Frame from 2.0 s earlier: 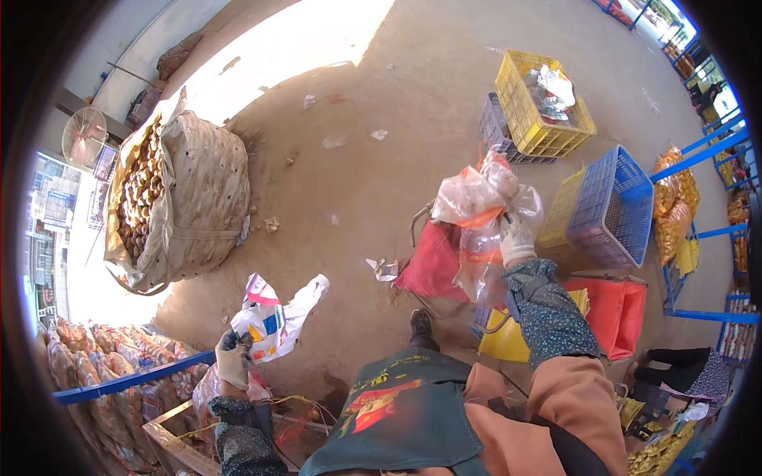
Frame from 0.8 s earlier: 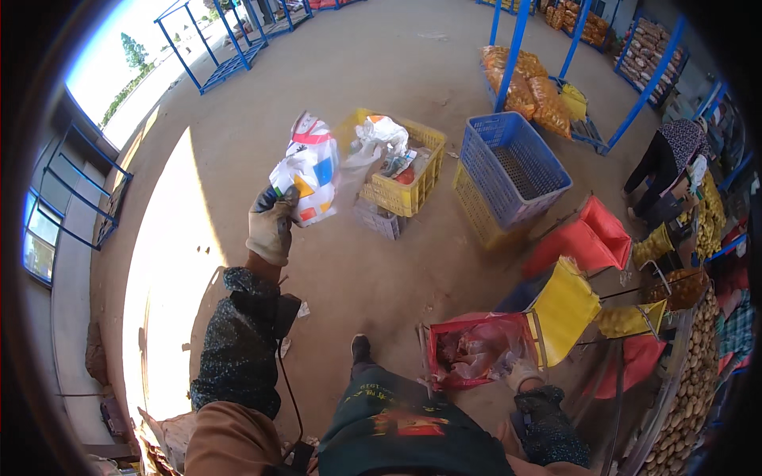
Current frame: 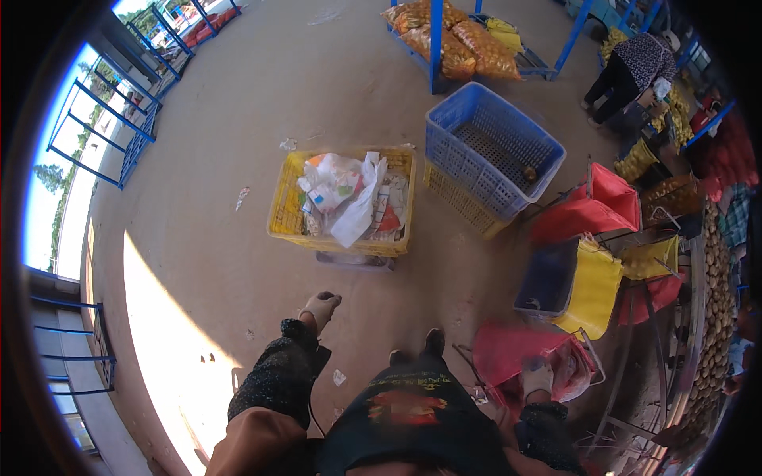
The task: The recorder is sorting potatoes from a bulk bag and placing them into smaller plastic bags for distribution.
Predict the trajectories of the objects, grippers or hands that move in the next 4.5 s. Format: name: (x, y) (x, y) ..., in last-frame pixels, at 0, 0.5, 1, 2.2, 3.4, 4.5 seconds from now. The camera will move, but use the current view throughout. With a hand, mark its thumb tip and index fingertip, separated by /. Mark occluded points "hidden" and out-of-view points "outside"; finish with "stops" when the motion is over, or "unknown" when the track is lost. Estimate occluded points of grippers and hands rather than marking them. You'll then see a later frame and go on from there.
crumpled clear sack with orange stripes: (564, 371) (553, 381) (553, 381) (553, 381) (553, 381) (527, 349)
left hand: (339, 296)/(338, 297) (273, 227)/(270, 230) (288, 170)/(288, 173) (259, 190)/(259, 191) (362, 221)/(364, 217) (499, 376)/(506, 370)
right hand: (523, 359)/(531, 359) (509, 335)/(513, 338) (413, 366)/(414, 370) (336, 350)/(345, 352) (338, 434)/(337, 433) outside

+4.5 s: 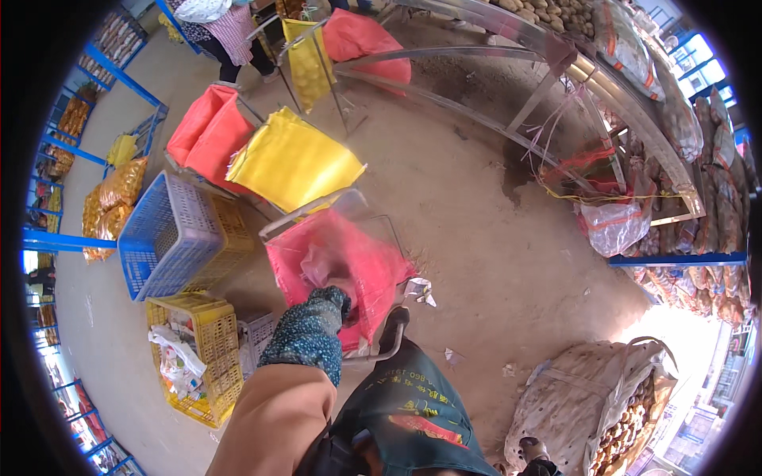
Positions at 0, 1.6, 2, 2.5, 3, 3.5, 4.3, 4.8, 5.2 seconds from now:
brown cloth: (566, 52) (566, 52) (566, 52) (566, 52) (566, 52) (566, 52) (566, 52) (566, 52) (554, 72)
left hand: (356, 297)/(357, 283) (343, 103)/(329, 95) (349, 130)/(335, 121) (395, 101)/(378, 100) (374, 126)/(358, 118) (399, 46)/(387, 48) outside outside outside

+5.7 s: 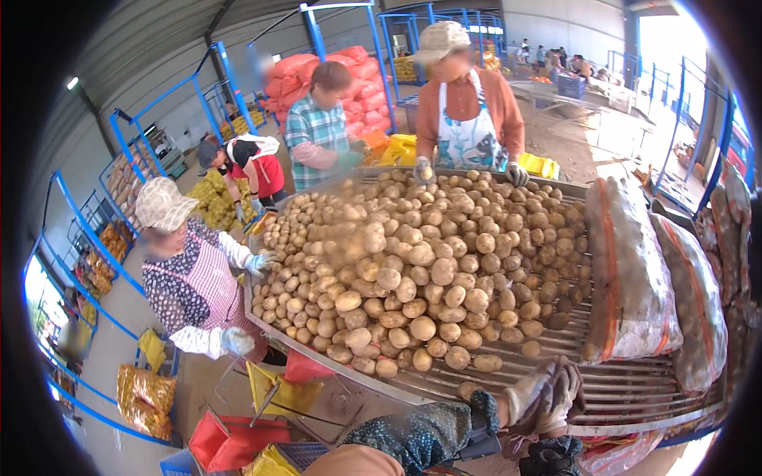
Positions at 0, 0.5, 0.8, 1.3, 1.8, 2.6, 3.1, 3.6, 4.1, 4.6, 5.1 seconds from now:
round yellow potato: hidden hidden hidden hidden (381, 340) (338, 387) (262, 399) hidden hidden hidden hidden
oblong brown potato: hidden hidden hidden hidden hidden (413, 357) (285, 382) hidden hidden hidden hidden
oval yellow potato: (349, 301) (349, 301) (349, 301) (349, 301) (349, 301) (349, 301) (349, 301) (349, 301) (349, 301) (337, 301) (272, 391)
left hand: (553, 368)/(567, 369) (564, 369)/(571, 361) (478, 360)/(475, 344) (425, 339)/(436, 324) (368, 322)/(395, 331) (321, 389)/(333, 386) (261, 392)/(263, 388) (255, 410)/(260, 407) (319, 347)/(320, 338) (342, 305)/(335, 295) (271, 393)/(271, 389)
right hand: (546, 385)/(561, 370) (564, 375)/(571, 362) (606, 379)/(609, 375) (489, 381)/(496, 368) (471, 350)/(488, 338) (420, 347)/(407, 352) (284, 370)/(287, 372) (324, 390)/(318, 384) (425, 388)/(421, 375) (425, 389)/(424, 376) (435, 385)/(431, 375)

